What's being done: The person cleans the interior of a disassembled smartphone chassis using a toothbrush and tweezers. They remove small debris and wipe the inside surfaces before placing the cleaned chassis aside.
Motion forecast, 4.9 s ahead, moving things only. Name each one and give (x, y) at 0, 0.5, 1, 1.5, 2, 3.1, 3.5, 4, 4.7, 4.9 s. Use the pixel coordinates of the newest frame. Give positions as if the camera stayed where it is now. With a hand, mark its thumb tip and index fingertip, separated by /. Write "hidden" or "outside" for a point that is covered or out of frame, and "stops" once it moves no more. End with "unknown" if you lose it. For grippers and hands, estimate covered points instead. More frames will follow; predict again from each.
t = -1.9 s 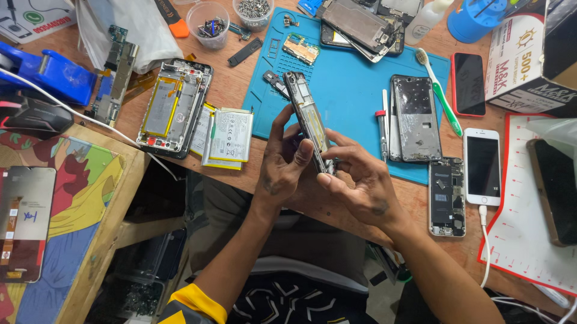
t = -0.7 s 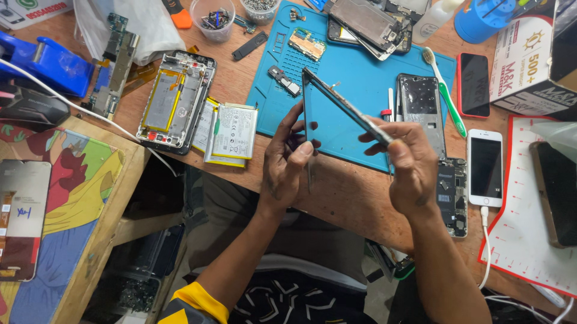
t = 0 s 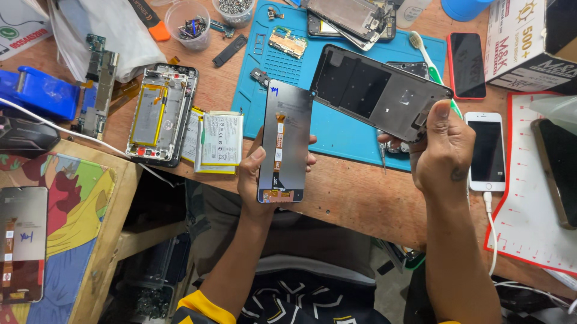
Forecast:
phone display panel with orange flex cable: (285, 141) (278, 142) (273, 141) (262, 139) (288, 137) (292, 135) (270, 175) (214, 243) (120, 264) (2, 271)
silver and black phone chassis: (380, 94) (387, 92) (339, 115) (323, 112) stops
left hand: (258, 152)/(284, 118) (250, 155)/(287, 125) (246, 155)/(278, 122) (235, 150)/(265, 117) (266, 153)/(282, 121) (291, 157)/(291, 130) (261, 216)/(258, 202) (209, 265)/(209, 256) (103, 298)/(93, 281) outside
right hand: (446, 102)/(400, 110) (447, 99)/(410, 98) (353, 159)/(347, 177) (342, 186)/(342, 196) (313, 183)/(310, 181) (312, 180)/(308, 172) (315, 175)/(307, 163) (317, 174)/(309, 164) (331, 167)/(322, 156) (328, 168)/(318, 157)

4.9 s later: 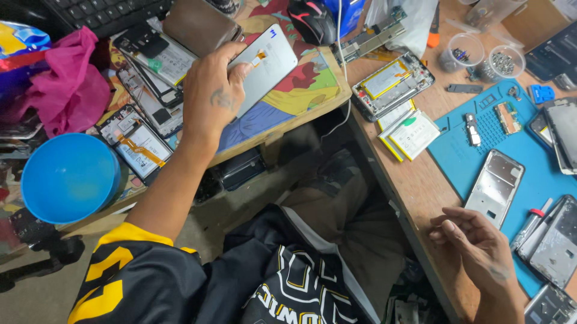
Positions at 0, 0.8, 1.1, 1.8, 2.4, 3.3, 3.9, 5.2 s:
phone display panel with orange flex cable: (259, 69) (266, 63) (268, 61) (266, 60) (288, 60) stops
silver and black phone chassis: (494, 190) (494, 190) (494, 190) (494, 190) (494, 190) (492, 195) (485, 192) (480, 193)
left hand: (250, 64)/(243, 46) (254, 61)/(248, 33) (257, 61)/(251, 34) (256, 58)/(249, 37) (274, 52)/(274, 35) (459, 227)/(459, 216) (455, 224)/(451, 211) (461, 197)/(471, 167)
right hand: (450, 224)/(445, 211) (453, 221)/(449, 209) (456, 222)/(450, 211) (460, 222)/(452, 213) (450, 225)/(445, 213) (539, 245)/(545, 241) (514, 225)/(536, 227) (514, 231)/(531, 230)

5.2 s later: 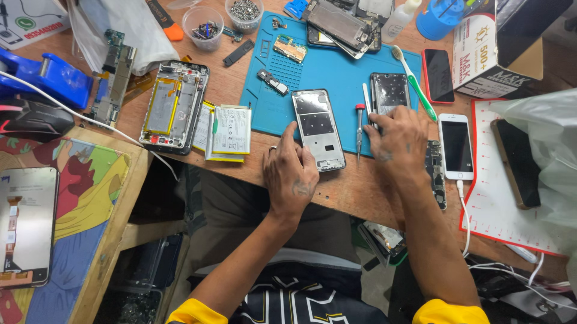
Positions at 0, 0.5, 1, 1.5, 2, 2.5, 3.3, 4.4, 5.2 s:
silver and black phone chassis: (318, 131) (318, 130) (319, 131) (322, 132) (322, 129) (320, 125) (310, 126) (304, 125) (309, 127)
slim metal tweezers: (368, 106) (367, 105) (365, 105) (369, 109) (350, 112) (350, 114) (373, 174) (370, 184) (367, 188)
left hand: (307, 152)/(291, 124) (305, 151)/(291, 121) (313, 151)/(293, 121) (318, 152)/(298, 123) (341, 174)/(310, 128) (335, 169)/(315, 145) (313, 160)/(302, 141) (318, 145)/(287, 112) (314, 146)/(286, 103)
right hand: (364, 129)/(371, 117) (356, 130)/(360, 122) (350, 134)/(352, 121) (356, 130)/(368, 113) (360, 133)/(361, 123) (360, 129)/(362, 122) (354, 163)/(364, 160) (354, 174)/(353, 168) (359, 182)/(355, 177)

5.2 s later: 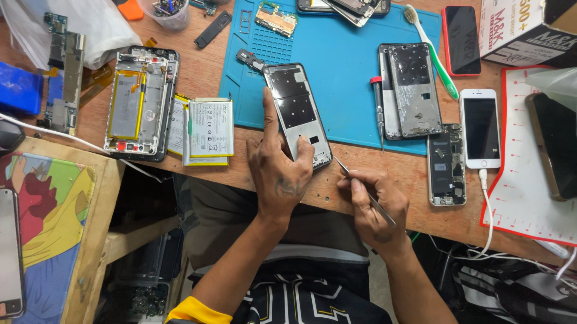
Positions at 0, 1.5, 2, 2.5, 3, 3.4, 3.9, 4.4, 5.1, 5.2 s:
slim metal tweezers: (365, 192) (358, 186) (354, 177) (349, 166) (352, 178) (353, 173) (349, 160) (360, 179) (352, 181) (351, 181)
left hand: (304, 141)/(266, 91) (318, 138)/(310, 117) (315, 138)/(312, 118) (313, 140)/(309, 119) (313, 138)/(298, 103) (313, 139)/(300, 105) (310, 143)/(298, 109) (312, 127)/(298, 96) (310, 127)/(303, 103) (309, 126)/(303, 104)
right hand: (357, 179)/(352, 174) (350, 173)/(352, 170) (345, 163)/(345, 160) (339, 151)/(341, 149) (340, 161)/(343, 155) (343, 157)/(343, 153) (336, 142)/(339, 141) (346, 169)/(347, 161) (340, 166)/(339, 159) (339, 167)/(340, 160)

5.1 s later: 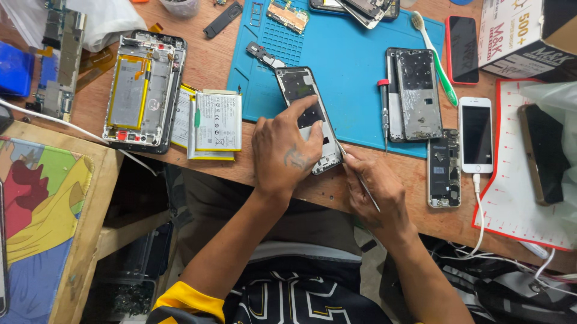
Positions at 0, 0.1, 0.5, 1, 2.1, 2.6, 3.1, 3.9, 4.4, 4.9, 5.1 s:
silver and black phone chassis: (309, 120) (309, 120) (309, 122) (309, 120) (309, 128) stops
slim metal tweezers: (361, 180) (359, 180) (357, 158) (358, 184) (358, 180) (359, 193) (353, 190) (345, 165) (345, 160) (342, 152) (347, 164)
left hand: (321, 124)/(313, 99) (320, 123)/(313, 100) (321, 126)/(315, 101) (319, 123)/(315, 99) (318, 129)/(318, 107) stops
right hand: (348, 165)/(349, 158) (347, 165)/(350, 158) (350, 153)/(351, 146) (345, 173)/(345, 161) (346, 170)/(348, 162) (344, 181)/(351, 176) (342, 178)/(342, 169) (339, 163)/(336, 146) (336, 157)/(335, 136) (331, 144)/(330, 127) (336, 157)/(336, 142)

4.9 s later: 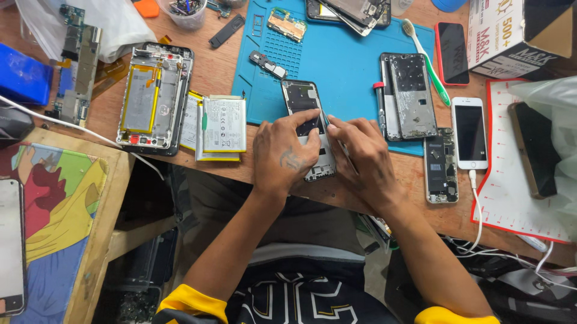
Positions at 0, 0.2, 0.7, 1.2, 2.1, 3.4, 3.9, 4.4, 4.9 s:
slim metal tweezers: (343, 148) (347, 159) (347, 162) (340, 129) (353, 161) (342, 109) (342, 121) (340, 133) (339, 129)
left hand: (316, 130)/(316, 111) (316, 130)/(317, 110) (316, 129)/(316, 109) (318, 131)/(317, 110) (316, 120)/(285, 83) (309, 117)/(278, 67) (309, 117)/(276, 67) (309, 117)/(278, 67) (309, 122)/(278, 72)
right hand: (332, 141)/(330, 125) (336, 153)/(336, 139) (335, 154)/(336, 142) (331, 121)/(330, 111) (339, 150)/(343, 143) (328, 102)/(332, 98) (329, 111)/(332, 107) (331, 127)/(332, 121) (329, 119)/(328, 110)

